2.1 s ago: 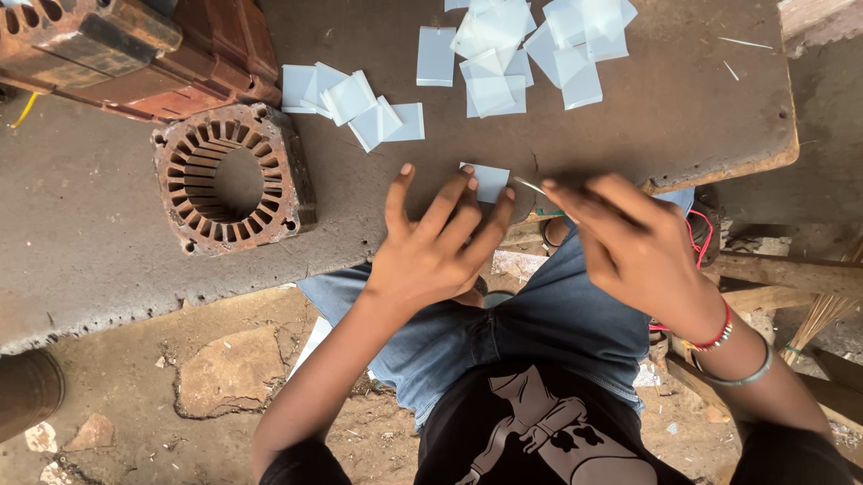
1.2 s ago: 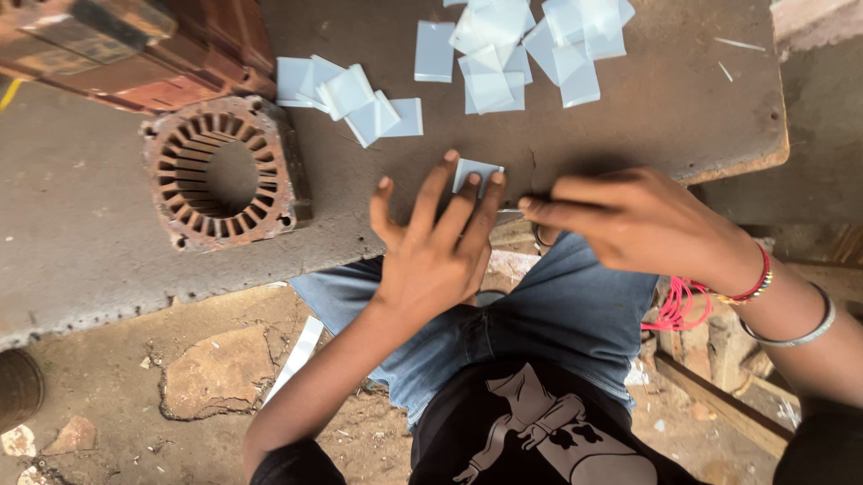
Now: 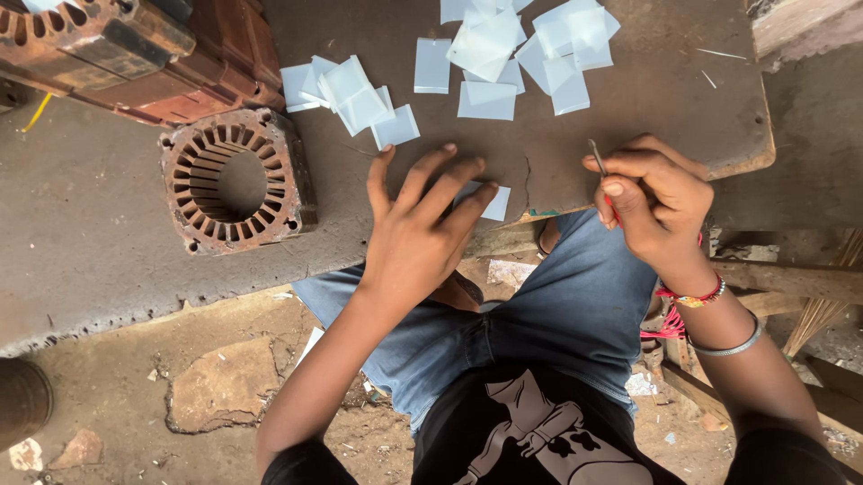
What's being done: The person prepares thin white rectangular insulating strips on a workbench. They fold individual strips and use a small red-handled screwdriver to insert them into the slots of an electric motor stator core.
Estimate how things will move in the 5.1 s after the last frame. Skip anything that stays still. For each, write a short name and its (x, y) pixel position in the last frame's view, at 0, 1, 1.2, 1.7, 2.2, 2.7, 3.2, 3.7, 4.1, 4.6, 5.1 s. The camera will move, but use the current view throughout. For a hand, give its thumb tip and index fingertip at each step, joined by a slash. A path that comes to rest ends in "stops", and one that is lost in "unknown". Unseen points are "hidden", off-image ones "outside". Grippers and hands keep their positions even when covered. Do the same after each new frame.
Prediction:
small red-handled screwdriver: (605, 189) (545, 200) (545, 199) (542, 252) (560, 206) (544, 188) (541, 209) (633, 174) (631, 176) (619, 173) (555, 190)
white insulating strip: (485, 201) (490, 196) (494, 196) (489, 193) (493, 191) (488, 185) (483, 186) (475, 176) (447, 148) (412, 112) (412, 112)
white insulating strip: (487, 101) (487, 101) (487, 101) (487, 101) (487, 101) (487, 101) (487, 101) (487, 101) (487, 101) (493, 188) (501, 188)
left hand: (478, 213)/(490, 183) (494, 239)/(504, 207) (499, 234)/(505, 188) (503, 221)/(506, 193) (481, 238)/(504, 195) (483, 240)/(498, 194) (491, 243)/(502, 178) (483, 237)/(486, 196) (491, 124)/(494, 64) (468, 234)/(489, 193) (499, 231)/(523, 195)
right hand: (609, 174)/(598, 163) (571, 217)/(543, 196) (579, 218)/(544, 195) (573, 248)/(534, 239) (596, 219)/(561, 195) (583, 214)/(540, 182) (591, 227)/(539, 210) (638, 156)/(631, 132) (631, 164)/(626, 146) (616, 168)/(613, 149) (593, 215)/(544, 181)

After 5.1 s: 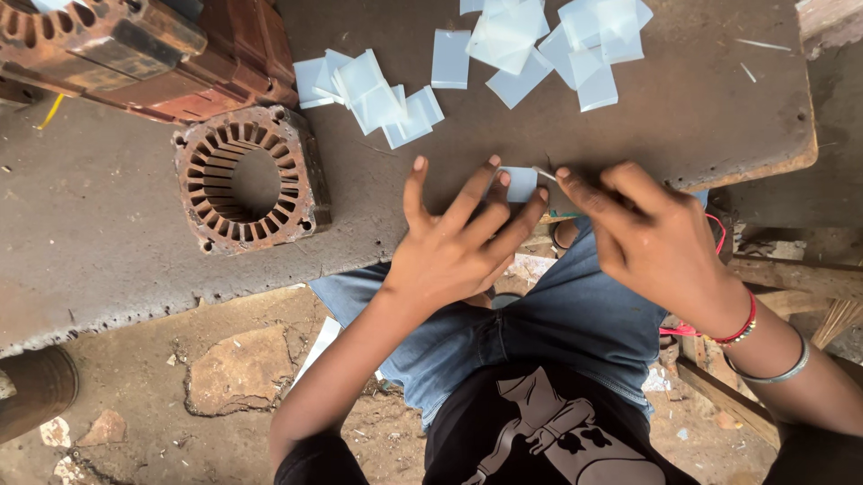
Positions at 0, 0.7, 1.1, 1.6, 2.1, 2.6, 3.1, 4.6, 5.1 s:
small red-handled screwdriver: (572, 189) (567, 197) (575, 267) (576, 196) (565, 187) (559, 196) (549, 210) (593, 182) (583, 182)
white insulating strip: (514, 185) (509, 181) (502, 169) (499, 176) (499, 180) (503, 179) (499, 182) (423, 116) (423, 116)
white insulating strip: (519, 78) (519, 78) (519, 78) (519, 78) (519, 78) (519, 78) (519, 78) (520, 165) (521, 169)
left hand: (512, 230)/(538, 193) (528, 227)/(521, 175) (501, 206)/(515, 185) (499, 219)/(519, 189) (497, 221)/(511, 176) (499, 234)/(515, 195) (508, 225)/(514, 176) (493, 201)/(509, 164) (517, 230)/(541, 180)
right hand: (610, 214)/(561, 179) (603, 218)/(567, 192) (605, 259)/(556, 250) (622, 218)/(573, 188) (600, 206)/(556, 173) (604, 216)/(552, 186) (606, 224)/(558, 209) (617, 197)/(581, 158) (608, 202)/(572, 167)

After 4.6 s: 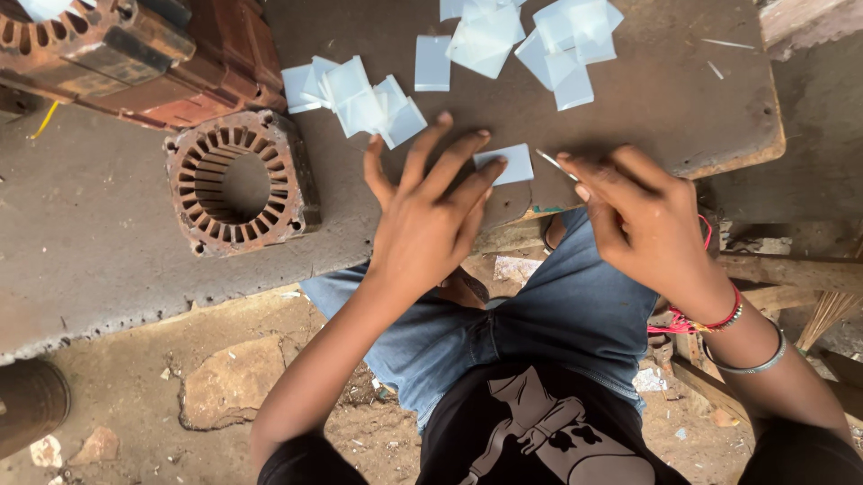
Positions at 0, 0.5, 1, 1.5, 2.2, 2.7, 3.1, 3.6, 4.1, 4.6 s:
small red-handled screwdriver: (574, 178) (566, 179) (562, 173) (558, 187) (578, 221) (539, 200) (550, 188) (544, 181) (557, 202) (618, 190)
white insulating strip: (504, 164) (506, 169) (507, 164) (501, 158) (480, 182) (485, 179) (487, 178) (488, 175) (483, 184) (431, 141)
left hand: (480, 200)/(494, 163) (504, 228)/(526, 178) (504, 227)/(517, 187) (528, 216)/(525, 149) (462, 211)/(482, 184) (482, 236)/(494, 200) (496, 227)/(513, 186) (490, 222)/(501, 183) (480, 237)/(495, 187) (455, 84)/(411, 41)
right hand: (598, 192)/(561, 155) (590, 198)/(554, 165) (598, 213)/(555, 164) (594, 204)/(559, 185) (632, 236)/(581, 215) (572, 219)/(530, 191) (599, 210)/(549, 177) (576, 211)/(544, 176) (588, 210)/(552, 192) (621, 176)/(609, 157)

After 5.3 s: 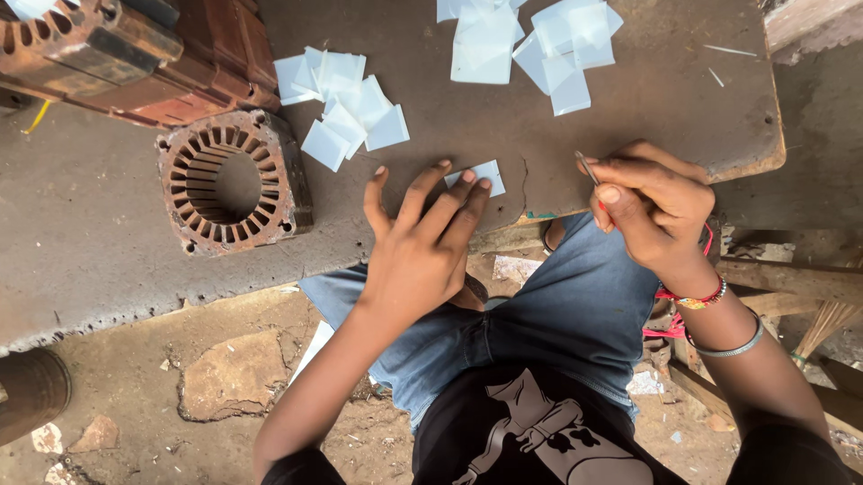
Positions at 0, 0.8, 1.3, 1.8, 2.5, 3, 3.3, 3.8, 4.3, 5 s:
small red-handled screwdriver: (601, 193) (536, 202) (533, 221) (567, 245) (542, 197) (531, 207) (536, 222) (626, 186) (605, 178) (544, 174)
white insulating strip: (481, 62) (481, 62) (481, 62) (481, 62) (481, 62) (481, 62) (481, 62) (482, 65) (486, 175) (485, 169)
left hand: (457, 228)/(480, 187) (478, 240)/(498, 201) (493, 238)/(502, 178) (468, 218)/(471, 191) (489, 239)/(499, 199) (500, 242)/(494, 186) (500, 251)/(497, 195) (504, 138)/(479, 69) (486, 245)/(504, 198) (492, 224)/(500, 188)
right hand: (599, 182)/(588, 165) (576, 224)/(533, 195) (574, 235)/(540, 224) (602, 253)/(558, 235) (569, 215)/(532, 190) (572, 231)/(526, 201) (584, 224)/(536, 215) (627, 175)/(622, 152) (600, 178)/(587, 156) (574, 211)/(539, 168)

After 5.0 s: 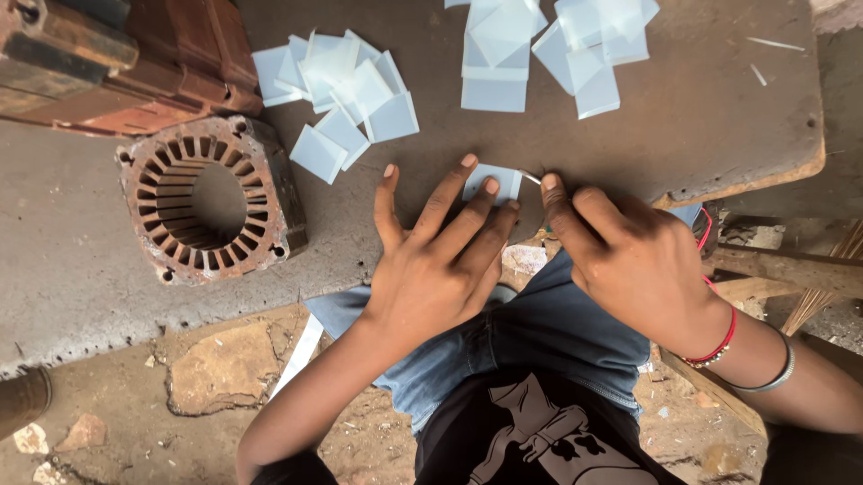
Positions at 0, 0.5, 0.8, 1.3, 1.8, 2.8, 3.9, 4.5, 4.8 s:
small red-handled screwdriver: (556, 190) (559, 255) (578, 278) (562, 220) (565, 201) (654, 197) (554, 210) (580, 280) (555, 217)
white insulating strip: (492, 185) (490, 194) (499, 213) (505, 205) (511, 200) (409, 121) stops
white insulating strip: (494, 90) (494, 90) (494, 90) (494, 90) (494, 90) (489, 106) (498, 196) (495, 198) (486, 193)
left hand: (500, 245)/(508, 206) (497, 233)/(513, 204) (485, 240)/(494, 209) (498, 265)/(515, 218) (508, 251)/(523, 203) (516, 177)/(493, 103) (511, 251)/(508, 191) (488, 241)/(487, 208) (477, 241)/(499, 218)
right hand: (586, 229)/(550, 184) (582, 271)/(538, 250) (616, 287)/(568, 269) (609, 242)/(555, 213) (608, 232)/(566, 197) (653, 184)/(643, 161) (598, 224)/(557, 200) (611, 286)/(567, 277) (600, 239)/(553, 208)

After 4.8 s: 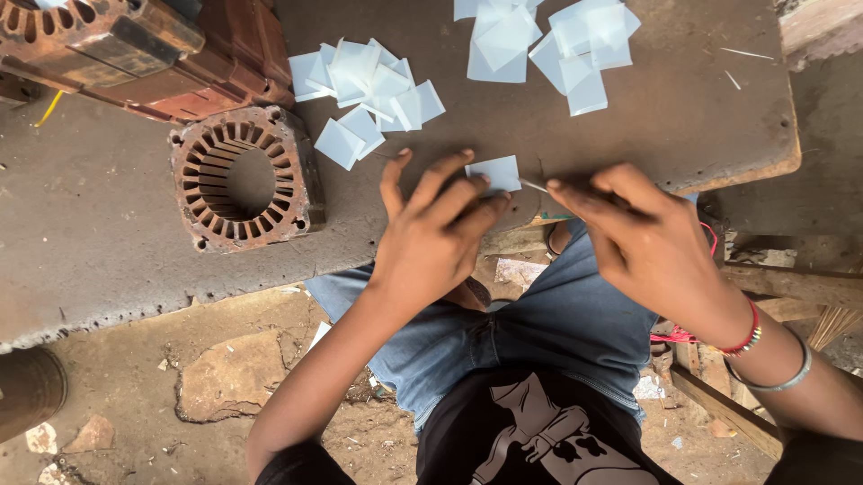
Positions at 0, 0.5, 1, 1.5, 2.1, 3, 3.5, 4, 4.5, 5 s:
small red-handled screwdriver: (558, 195) (557, 181) (554, 184) (560, 203) (636, 176) (552, 198) (545, 198) (543, 180) (536, 235) (533, 216)
white insulating strip: (494, 176) (496, 180) (497, 177) (489, 178) (469, 161) (442, 136) stops
white insulating strip: hidden hidden hidden hidden (499, 65) (483, 185) (484, 176) (478, 172) (475, 201) (467, 183)
left hand: (484, 221)/(505, 198) (494, 233)/(515, 186) (493, 229)/(504, 177) (498, 232)/(511, 177) (525, 133)/(497, 63) (489, 239)/(512, 191) (474, 238)/(496, 188) (489, 224)/(495, 170) (494, 223)/(493, 192) (486, 223)/(489, 177)
right hand: (601, 218)/(556, 185) (594, 206)/(550, 171) (577, 213)/(545, 176) (603, 208)/(566, 190) (642, 163)/(626, 151) (580, 212)/(541, 181) (569, 228)/(534, 186) (570, 214)/(539, 173) (569, 253)/(527, 220) (567, 241)/(528, 207)

